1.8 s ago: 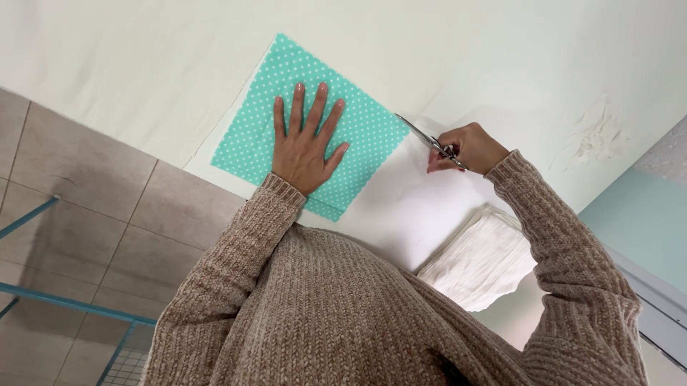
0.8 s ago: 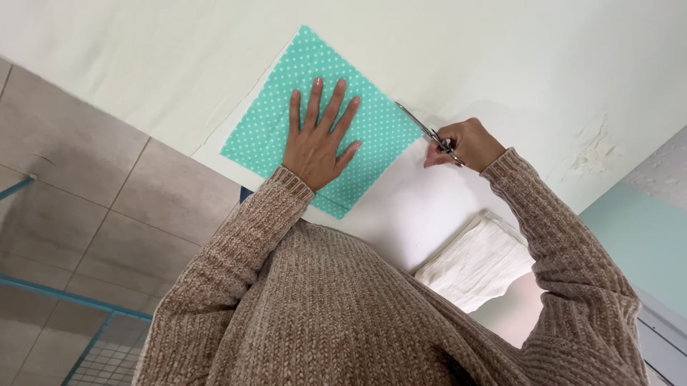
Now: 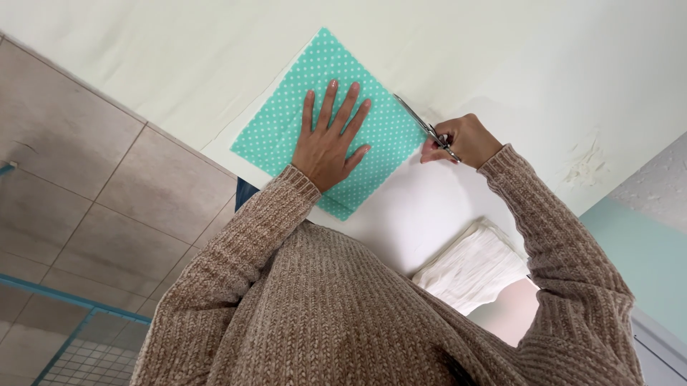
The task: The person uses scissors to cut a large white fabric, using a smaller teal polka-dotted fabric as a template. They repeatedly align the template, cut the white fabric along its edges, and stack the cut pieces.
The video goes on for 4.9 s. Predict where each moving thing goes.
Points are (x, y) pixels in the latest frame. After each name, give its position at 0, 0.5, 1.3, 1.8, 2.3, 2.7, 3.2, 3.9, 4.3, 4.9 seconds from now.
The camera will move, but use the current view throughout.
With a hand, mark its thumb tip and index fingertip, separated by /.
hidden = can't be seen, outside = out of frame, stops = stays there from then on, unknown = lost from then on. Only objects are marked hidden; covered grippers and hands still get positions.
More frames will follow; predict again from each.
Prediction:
metal scissors: (432, 131) (428, 126) (421, 115) (413, 104) (403, 96) (397, 88) (393, 84) (388, 77) (383, 72) (388, 101)
left hand: (369, 140)/(370, 98) (369, 140)/(370, 99) (370, 141)/(370, 100) (369, 141)/(371, 99) (369, 142)/(371, 100) (370, 143)/(372, 100) (368, 129)/(362, 84) (363, 117)/(354, 70) (363, 118)/(353, 70) (355, 115)/(339, 69)
right hand: (423, 160)/(429, 147) (420, 155)/(427, 146) (412, 145)/(421, 137) (405, 138)/(414, 128) (394, 131)/(402, 118) (390, 123)/(397, 112) (386, 119)/(394, 110) (382, 112)/(389, 100) (376, 109)/(384, 98) (377, 133)/(385, 123)

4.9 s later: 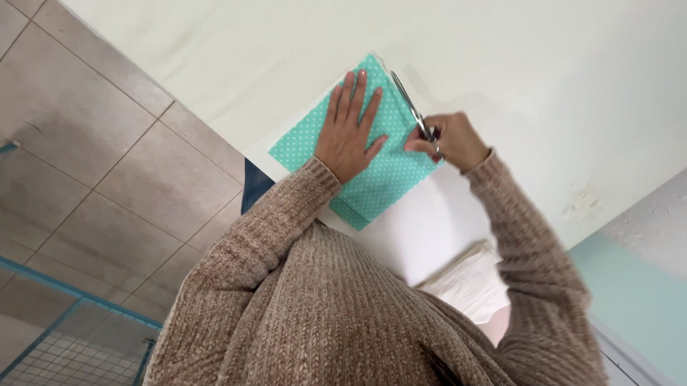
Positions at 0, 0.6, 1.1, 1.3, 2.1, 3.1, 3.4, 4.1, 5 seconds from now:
metal scissors: (420, 120) (296, 149) (281, 142) (281, 133) (369, 220) (356, 138) (349, 124) (339, 120) (440, 171)
teal polka-dot fabric square: (357, 144) (357, 144) (357, 144) (357, 144) (357, 144) (359, 181) (366, 176) (371, 171) (362, 169)
left hand: (388, 130)/(380, 86) (281, 117)/(293, 91) (272, 125)/(284, 101) (270, 121)/(281, 97) (270, 179)/(297, 161) (333, 106)/(329, 85) (341, 106)/(342, 79) (344, 109)/(341, 82) (323, 109)/(326, 84)
right hand: (406, 148)/(414, 140) (280, 164)/(274, 174) (272, 139)/(261, 160) (269, 131)/(260, 154) (351, 221)/(370, 225) (360, 164)/(375, 143) (363, 158)/(379, 133) (358, 149)/(375, 130) (432, 183)/(463, 172)

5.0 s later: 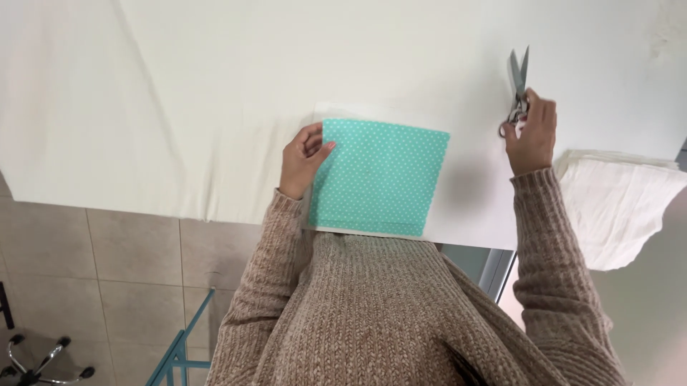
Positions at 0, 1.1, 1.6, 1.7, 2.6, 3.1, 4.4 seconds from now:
metal scissors: (518, 96) outside stops
teal polka-dot fabric square: (378, 178) (616, 322) (647, 291) (631, 280) (654, 221) outside outside
white fabric square: (367, 233) (677, 331) outside outside outside outside outside
left hand: (334, 145)/(324, 124) (488, 277)/(508, 277) (540, 216)/(541, 208) (541, 206)/(541, 196) (532, 217)/(518, 208) (517, 249)/(516, 230) (591, 241)/(586, 232)
right hand: (504, 122)/(527, 89) (584, 305)/(597, 307) (611, 243)/(618, 243) (604, 235)/(609, 233) (585, 249)/(589, 242) (540, 245)/(543, 240) (582, 283)/(529, 265)

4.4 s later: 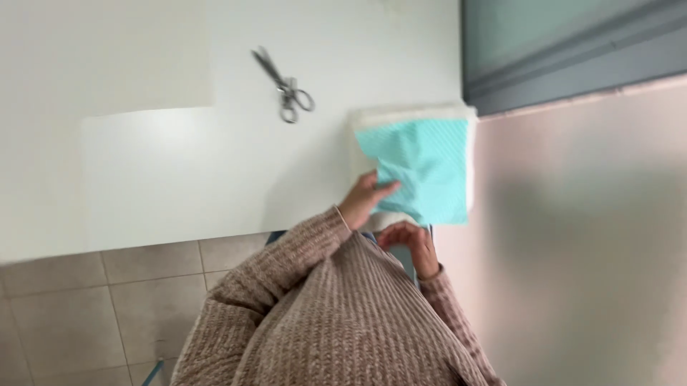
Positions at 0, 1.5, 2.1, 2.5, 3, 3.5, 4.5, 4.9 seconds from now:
teal polka-dot fabric square: (421, 169) (262, 67) (305, 122) (294, 127) (286, 163) (245, 162) (267, 147) (266, 145)
large white fabric sheet: (70, 80) (109, 137) (133, 155) (139, 160) (128, 182) stops
left hand: (405, 183)/(403, 176) (135, 176)/(106, 154) (183, 198)/(168, 177) (227, 195)/(208, 173) (281, 187)/(290, 176) (238, 165)/(233, 158) (247, 194)/(232, 171) (247, 191)/(226, 166)
right hand: (426, 231)/(384, 231) (333, 96)/(333, 83) (374, 149)/(374, 138) (357, 155)/(357, 148) (350, 181)/(353, 172) (330, 153)/(330, 124) (347, 178)/(355, 156) (347, 179)/(357, 154)

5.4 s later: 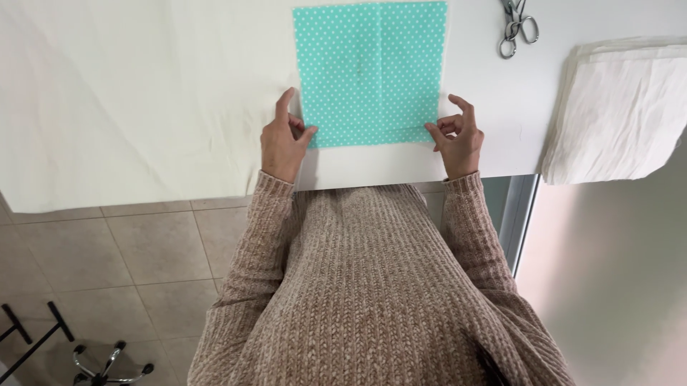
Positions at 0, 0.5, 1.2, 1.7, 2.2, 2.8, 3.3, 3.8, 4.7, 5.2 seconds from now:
metal scissors: (513, 20) (513, 20) (513, 20) (513, 20) (513, 20) (491, 31) (509, 99) (494, 132) (318, 173) (309, 162)
left hand: (314, 129)/(292, 90) (311, 134)/(291, 95) (312, 134)/(292, 97) (314, 128)/(293, 95) (342, 82)/(332, 50) (339, 80)/(333, 44) (257, 109)/(238, 84) (301, 179)/(307, 170) (303, 181)/(309, 166) (303, 176)/(306, 161)
right hand: (430, 125)/(453, 97) (432, 129)/(451, 103) (431, 131)/(448, 102) (428, 130)/(444, 104) (317, 95)/(327, 50) (483, 45)/(491, 34) (508, 119)/(517, 110) (486, 141)/(490, 134) (315, 194)/(322, 195) (313, 183)/(322, 192)

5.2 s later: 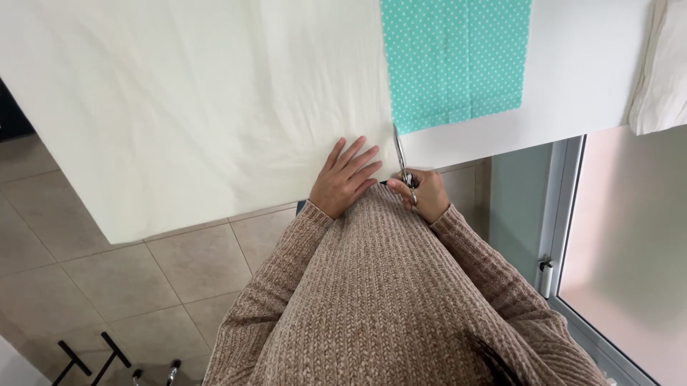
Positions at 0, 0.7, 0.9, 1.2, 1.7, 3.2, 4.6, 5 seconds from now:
metal scissors: (404, 168) (400, 149) (399, 144) (398, 136) (398, 115) (397, 64) (407, 33) (510, 47)
left hand: (379, 176)/(382, 160) (378, 176)/(379, 162) (378, 176)/(378, 164) (378, 175)/(378, 164) (379, 175)/(377, 165) (380, 172)/(376, 166) (385, 170)/(381, 165) (392, 164)/(393, 154)
right hand: (388, 183)/(396, 190) (386, 163)/(395, 177) (384, 154)/(393, 172) (384, 148)/(393, 166) (386, 129)/(393, 146) (387, 80)/(394, 102) (396, 45)/(402, 69) (499, 84)/(500, 66)

